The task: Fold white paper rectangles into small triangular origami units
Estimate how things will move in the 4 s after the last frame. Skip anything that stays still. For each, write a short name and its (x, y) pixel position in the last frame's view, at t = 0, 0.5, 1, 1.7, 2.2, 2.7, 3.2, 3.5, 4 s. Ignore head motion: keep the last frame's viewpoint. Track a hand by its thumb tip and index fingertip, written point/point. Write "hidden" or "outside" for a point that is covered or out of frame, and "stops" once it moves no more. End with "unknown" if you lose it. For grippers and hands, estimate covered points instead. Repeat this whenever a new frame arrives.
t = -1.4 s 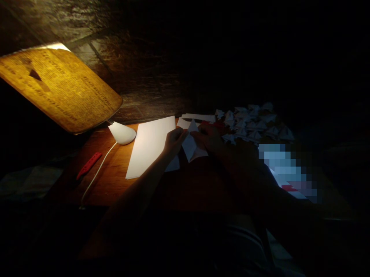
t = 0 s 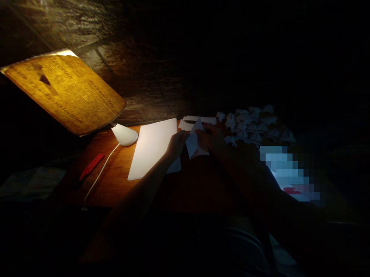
creased white origami paper: (197, 141) (194, 147) (191, 154) (190, 154) (188, 153) (189, 154) (191, 151) (193, 148) (190, 150)
left hand: (191, 133)/(184, 141) (191, 134)/(185, 140) (192, 141)/(187, 144) (193, 141)/(188, 143) (189, 140)/(184, 143) stops
right hand: (193, 129)/(203, 135) (187, 137)/(198, 142) (189, 138)/(197, 141) (191, 139)/(195, 139) (198, 125)/(202, 132) (193, 132)/(197, 135) (191, 130)/(198, 136) (189, 139)/(193, 141) (191, 138)/(195, 140)

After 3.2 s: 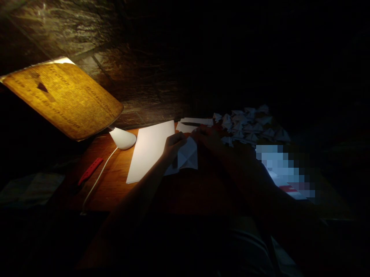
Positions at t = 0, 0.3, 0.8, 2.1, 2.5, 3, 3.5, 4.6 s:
creased white origami paper: (188, 153) (190, 149) (187, 152) (192, 149) (192, 154) (190, 155) (189, 155) (192, 147)
right hand: (187, 132)/(195, 138) (186, 141)/(190, 142) (188, 140)/(192, 142) (189, 136)/(193, 138) (185, 138)/(194, 141) (185, 134)/(197, 140) (189, 129)/(200, 138) (188, 132)/(194, 136)

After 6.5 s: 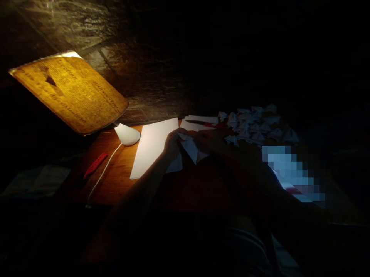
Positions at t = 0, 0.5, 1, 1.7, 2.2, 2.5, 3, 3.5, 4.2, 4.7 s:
creased white origami paper: (192, 148) (193, 143) (194, 147) (189, 146) (191, 142) (191, 143) (194, 146) (192, 142) (190, 141) (192, 131)
left hand: (184, 132)/(185, 136) (192, 134)/(189, 136) (192, 134)/(187, 137) (179, 124)/(176, 138) (177, 123)/(185, 126) (180, 125)/(184, 130) (190, 134)/(190, 131) (190, 133)/(186, 135) (191, 134)/(184, 134) (191, 132)/(180, 133)
right hand: (189, 134)/(196, 142) (191, 133)/(198, 140) (190, 135)/(198, 141) (189, 135)/(198, 141) (193, 131)/(198, 138) (192, 131)/(197, 139) (190, 132)/(198, 140) (191, 133)/(197, 139) (191, 138)/(195, 140) (197, 130)/(205, 130)

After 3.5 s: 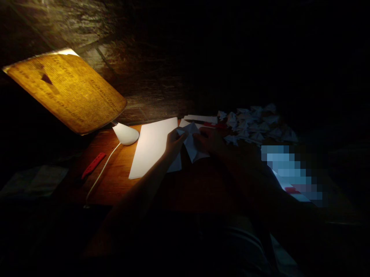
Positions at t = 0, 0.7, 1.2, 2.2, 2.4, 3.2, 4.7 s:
creased white origami paper: (191, 142) (190, 141) (192, 130) (192, 131) (191, 130) (185, 138) (191, 138)
left hand: (190, 133)/(186, 135) (190, 133)/(183, 134) (190, 131)/(179, 132) (187, 133)/(186, 131) (186, 132)/(185, 132) (188, 133)/(180, 127) (189, 141)/(188, 131)
right hand: (190, 133)/(196, 139) (190, 138)/(194, 139) (196, 129)/(204, 130) (197, 131)/(196, 127) (197, 131)/(195, 129) (193, 140)/(194, 135) (197, 139)/(198, 139)

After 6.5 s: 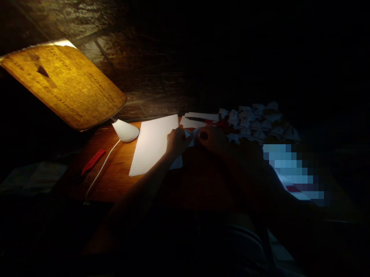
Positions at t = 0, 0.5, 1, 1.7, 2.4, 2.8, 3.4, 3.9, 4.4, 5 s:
left hand: (192, 135)/(183, 140) (193, 137)/(183, 139) (191, 140)/(183, 141) (191, 140)/(184, 141) (193, 139)/(187, 138) (193, 141)/(188, 140) (193, 142)/(191, 137) (193, 142)/(189, 141) (195, 143)/(194, 143) (193, 142)/(194, 144)
right hand: (198, 137)/(199, 139) (197, 140)/(198, 140) (198, 139)/(196, 137) (198, 140)/(197, 139) (198, 138)/(202, 139) (199, 138)/(202, 138) (198, 137)/(201, 138) (198, 138)/(199, 140) (205, 143)/(201, 142) (207, 141)/(199, 140)

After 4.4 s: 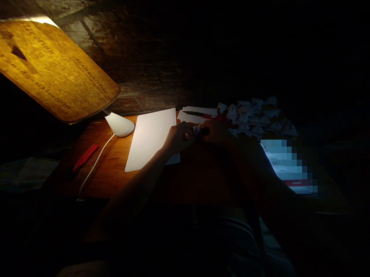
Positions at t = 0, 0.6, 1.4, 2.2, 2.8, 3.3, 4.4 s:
right hand: (202, 138)/(198, 137) (205, 136)/(197, 135) (203, 134)/(197, 136) (199, 133)/(195, 131) (199, 139)/(194, 136) (196, 142)/(194, 135) (196, 140)/(194, 136)

